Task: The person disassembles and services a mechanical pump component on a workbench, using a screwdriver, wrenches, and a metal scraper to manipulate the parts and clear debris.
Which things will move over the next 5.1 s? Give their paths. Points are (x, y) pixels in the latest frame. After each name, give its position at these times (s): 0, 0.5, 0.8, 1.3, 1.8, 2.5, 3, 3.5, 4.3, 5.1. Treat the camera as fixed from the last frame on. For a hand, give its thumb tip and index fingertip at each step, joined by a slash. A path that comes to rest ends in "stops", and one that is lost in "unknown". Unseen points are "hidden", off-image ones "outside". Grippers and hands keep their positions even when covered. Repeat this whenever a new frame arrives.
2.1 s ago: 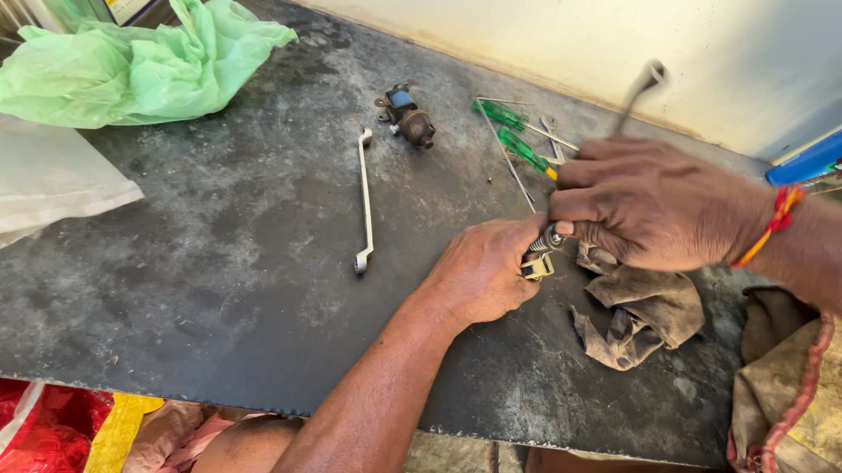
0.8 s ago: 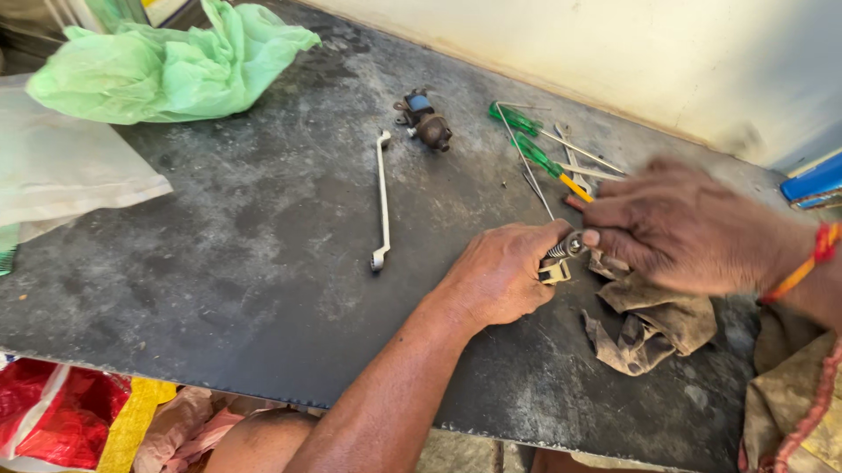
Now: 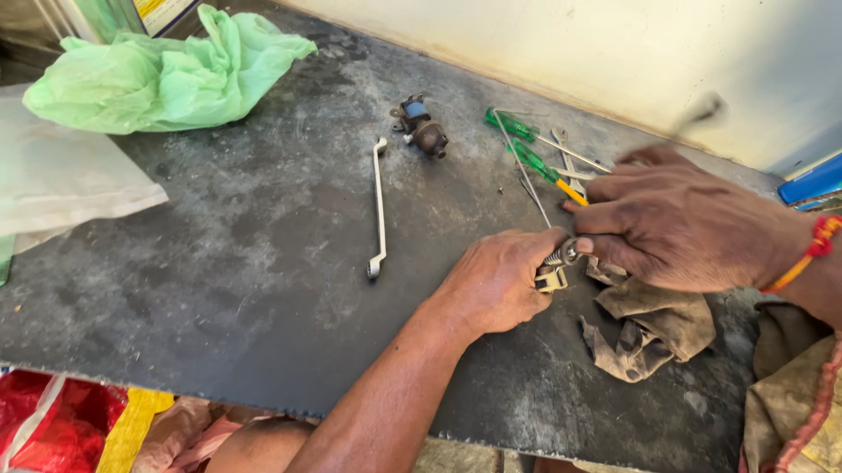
dark ring spanner: (678, 133) (580, 240) (656, 123) (582, 242) (568, 243) (576, 248) (708, 199) (610, 270) (610, 273) (578, 245)
left hand: (543, 294)/(559, 248) (544, 293)/(559, 245) (542, 293)/(560, 243) (544, 293)/(554, 244) (544, 291)/(556, 248) (546, 294)/(561, 238) (543, 291)/(559, 237) stops
right hand: (585, 257)/(574, 241) (601, 245)/(582, 261) (586, 254)/(585, 238) (603, 243)/(588, 263) (584, 243)/(576, 245) (583, 249)/(576, 231) (576, 238)/(578, 231) (594, 245)/(584, 280) (593, 246)/(570, 277) (593, 247)/(578, 275)

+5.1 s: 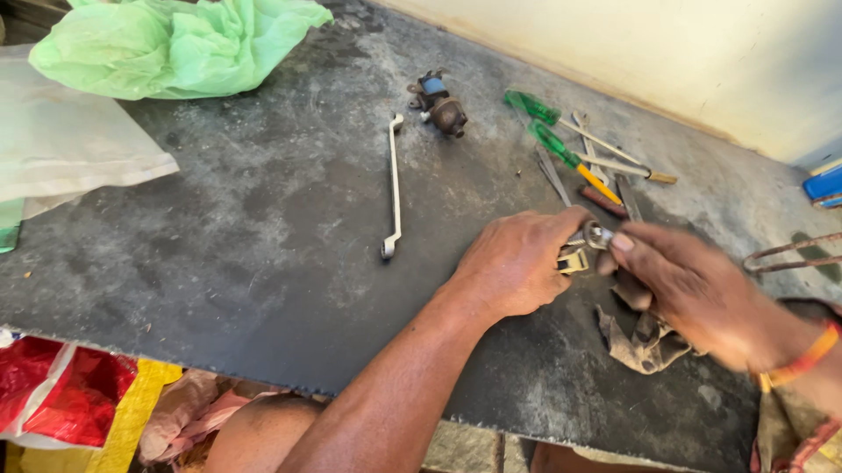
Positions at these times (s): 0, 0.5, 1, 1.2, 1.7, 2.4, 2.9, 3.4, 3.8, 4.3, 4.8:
dark ring spanner: (599, 236) (701, 134) (636, 252) (597, 231) (646, 270) (552, 169) (645, 277) (634, 216) (626, 172) (558, 327) (599, 148)
left hand: (562, 280)/(578, 221) (561, 285)/(577, 229) (562, 278)/(576, 227) (563, 277)/(581, 224) (562, 269)/(572, 224) (561, 274)/(560, 229) (565, 259)/(571, 206) (562, 264)/(569, 221) (565, 267)/(572, 220) (563, 250)/(570, 214) (563, 268)/(566, 216)
right hand: (615, 239)/(596, 268) (610, 236)/(595, 223) (632, 231)/(615, 254) (611, 226)/(602, 218) (639, 310)/(639, 267) (442, 70)/(432, 20) (727, 341)/(738, 342) (410, 222)/(415, 197) (661, 110)/(658, 127) (559, 456)/(543, 415) (598, 71)/(598, 78)

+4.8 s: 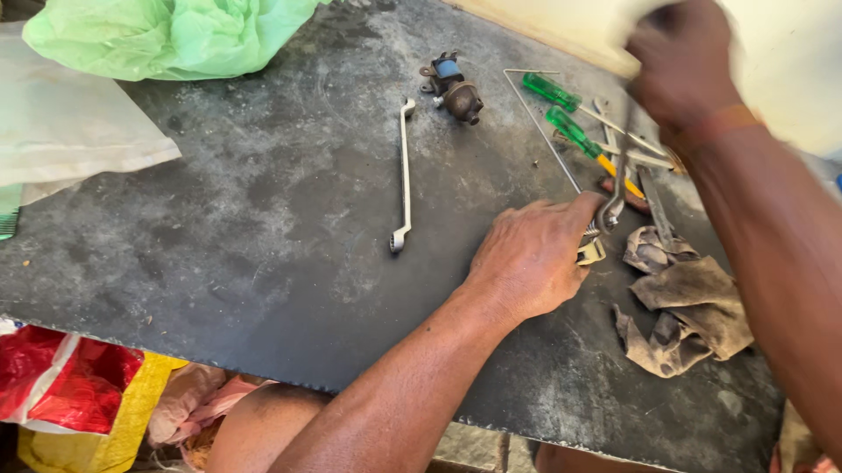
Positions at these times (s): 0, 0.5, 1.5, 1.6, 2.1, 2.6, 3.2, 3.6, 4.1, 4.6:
metal pump assembly with spring and bent rod: (591, 243) (591, 242) (592, 242) (588, 241) (589, 237) (595, 240) (597, 249) (585, 238) (607, 270) (613, 279)
dark ring spanner: (624, 145) (608, 341) (636, 337) (592, 343) (595, 151) (510, 18) (700, 231) (559, 330) (613, 147) (631, 164)
left hand: (581, 269)/(588, 215) (585, 256)/(598, 207) (580, 251)/(596, 204) (579, 248)/(596, 205) (572, 256)/(588, 198) (581, 259)/(581, 219) (580, 260)/(600, 205) (578, 254)/(594, 207) (593, 286)/(602, 236) (596, 294)/(603, 250)
right hand: (627, 63)/(626, 69) (600, 457)/(616, 413) (645, 449)/(657, 397) (579, 470)/(565, 418) outside/(550, 29) (478, 39)/(474, 26) (728, 211)/(735, 219) (536, 446)/(535, 395) (580, 28)/(589, 46) (633, 76)/(617, 92)

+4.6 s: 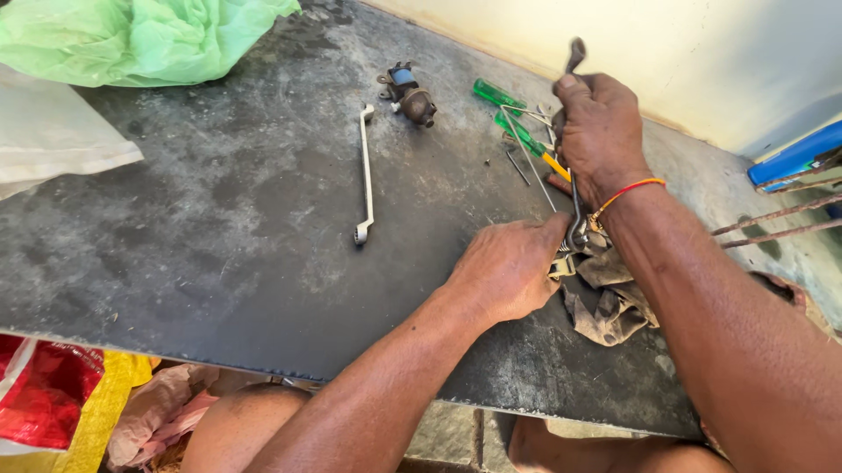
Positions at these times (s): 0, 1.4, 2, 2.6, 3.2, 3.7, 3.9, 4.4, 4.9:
dark ring spanner: (574, 158) (643, 278) (655, 284) (643, 232) (574, 159) (537, 277) (594, 312) (625, 205) (436, 117)
left hand: (550, 275)/(553, 235) (549, 270)/(567, 222) (557, 279)/(572, 227) (553, 278)/(568, 227) (549, 284)/(560, 234) (557, 258)/(570, 222) (566, 263)/(570, 219) (556, 265)/(570, 218) (555, 274)/(566, 223)
right hand: (569, 79)/(557, 94) (707, 302)/(696, 299) (727, 309)/(724, 307) (709, 210)/(702, 202) (562, 66)/(541, 64) (440, 370)/(469, 350) (561, 430)/(597, 376) (682, 174)/(659, 169) (426, 142)/(437, 113)

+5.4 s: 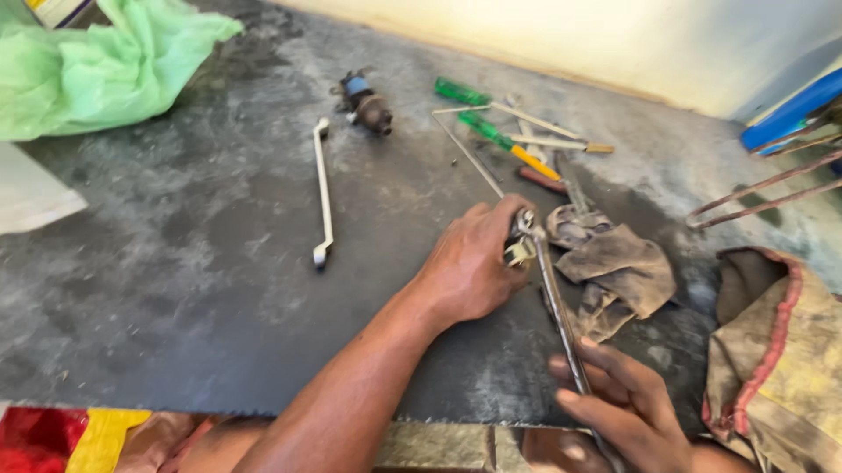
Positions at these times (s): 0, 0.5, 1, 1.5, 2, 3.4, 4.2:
metal pump assembly with spring and bent rod: (518, 243) (509, 218) (475, 213) (463, 206) (478, 220) (476, 250) (477, 258)
dark ring spanner: (563, 328) (618, 255) (531, 251) stops
screwdriver with green handle and yellow shaft sleeve: (520, 154) (520, 154) (520, 154) (520, 154) (524, 180) (664, 224) (646, 211)
left hand: (531, 270)/(534, 219) (523, 243)/(518, 157) (489, 210)/(467, 186) (431, 168)/(451, 175) (456, 161)/(480, 167) (462, 185)/(480, 202) (477, 182)/(484, 207)
right hand: (561, 430)/(571, 399) (601, 344)/(611, 327) (545, 342)/(552, 275) (550, 193)/(560, 161) (544, 198)/(557, 180) (598, 225)/(625, 200) (577, 231)/(603, 213)

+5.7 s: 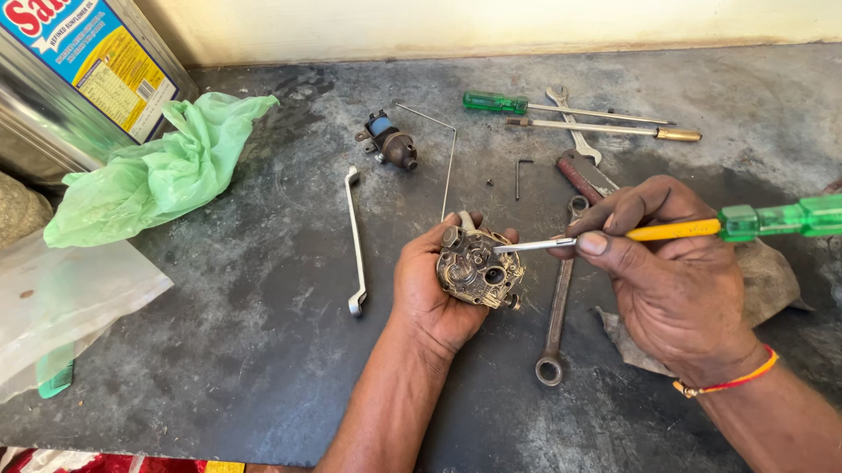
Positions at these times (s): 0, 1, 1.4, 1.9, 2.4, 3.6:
metal pump assembly with spring and bent rod: (478, 267) (482, 252) (482, 238) (473, 235) (472, 239) (472, 232)
screwdriver with green handle and yellow shaft sleeve: (691, 229) (580, 382) (520, 397) (531, 369) (518, 374) (523, 364)
left hand: (450, 216)/(472, 218) (440, 215)/(468, 212) (446, 208)/(459, 206) (433, 206)/(440, 210) (433, 210)/(448, 210) (433, 214)/(445, 213)
right hand: (595, 242)/(620, 228) (528, 342)/(520, 322) (511, 423)/(485, 338) (522, 335)/(505, 309) (514, 325)/(503, 278) (517, 308)/(499, 270)

